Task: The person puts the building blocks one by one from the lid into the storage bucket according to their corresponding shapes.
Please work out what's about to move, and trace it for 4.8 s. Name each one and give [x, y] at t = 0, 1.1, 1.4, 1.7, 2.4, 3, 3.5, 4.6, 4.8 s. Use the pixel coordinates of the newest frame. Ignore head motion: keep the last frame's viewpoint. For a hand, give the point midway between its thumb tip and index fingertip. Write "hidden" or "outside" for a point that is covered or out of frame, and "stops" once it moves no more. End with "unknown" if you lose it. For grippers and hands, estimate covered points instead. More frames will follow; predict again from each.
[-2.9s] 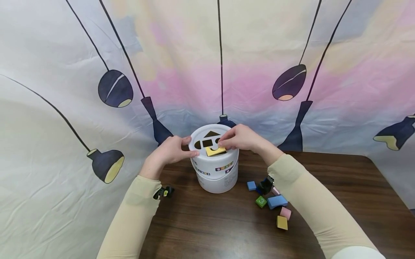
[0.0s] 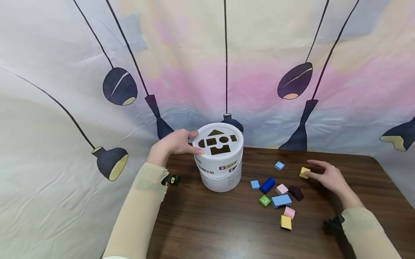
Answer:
yellow cube block: [305, 173] [306, 171] [306, 172] [306, 172] [306, 172] [306, 170] [294, 157] [246, 139] [239, 138]
right hand: [301, 167] [301, 173] [301, 173] [301, 173] [302, 173] [303, 170] [291, 157] [242, 138] [235, 137]

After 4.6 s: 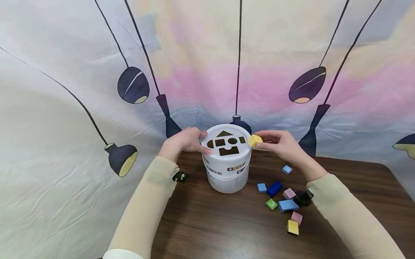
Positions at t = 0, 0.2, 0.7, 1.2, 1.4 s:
yellow cube block: [255, 141] [248, 139] [235, 142] [222, 139] [221, 138]
right hand: [251, 140] [244, 139] [230, 141] [216, 138] [215, 137]

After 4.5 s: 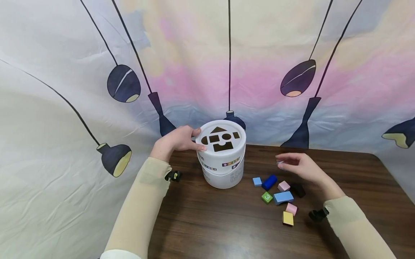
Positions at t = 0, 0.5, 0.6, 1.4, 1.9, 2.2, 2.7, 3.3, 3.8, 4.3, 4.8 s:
dark brown triangular block: [298, 189] [298, 189] [298, 189] [297, 187] [297, 187] [296, 187] [297, 188] [298, 185] [302, 182] [300, 176] [293, 168]
right hand: [273, 162] [292, 182] [293, 184] [293, 191] [294, 191] [293, 191] [294, 191] [296, 186] [297, 185] [296, 179] [290, 169]

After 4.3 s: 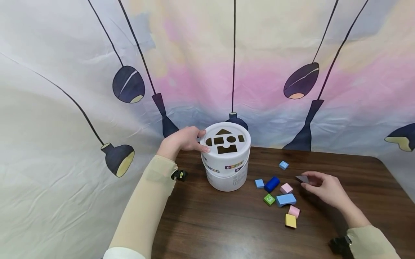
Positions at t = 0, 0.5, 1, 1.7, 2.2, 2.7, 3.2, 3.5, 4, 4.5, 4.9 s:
dark brown triangular block: [303, 178] [296, 170] [289, 160] [260, 137] [241, 131] [230, 129] [225, 130] [224, 130] [223, 131] [225, 131] hidden
right hand: [298, 181] [292, 171] [284, 162] [256, 136] [237, 129] [225, 129] [220, 129] stops

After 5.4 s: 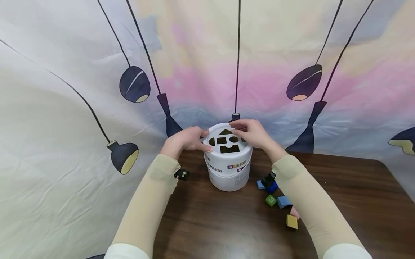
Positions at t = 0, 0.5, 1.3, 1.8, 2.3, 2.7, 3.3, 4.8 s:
right hand: [227, 128] [264, 133] [285, 158] [284, 165] [283, 165] [282, 166] [282, 167] [285, 167]

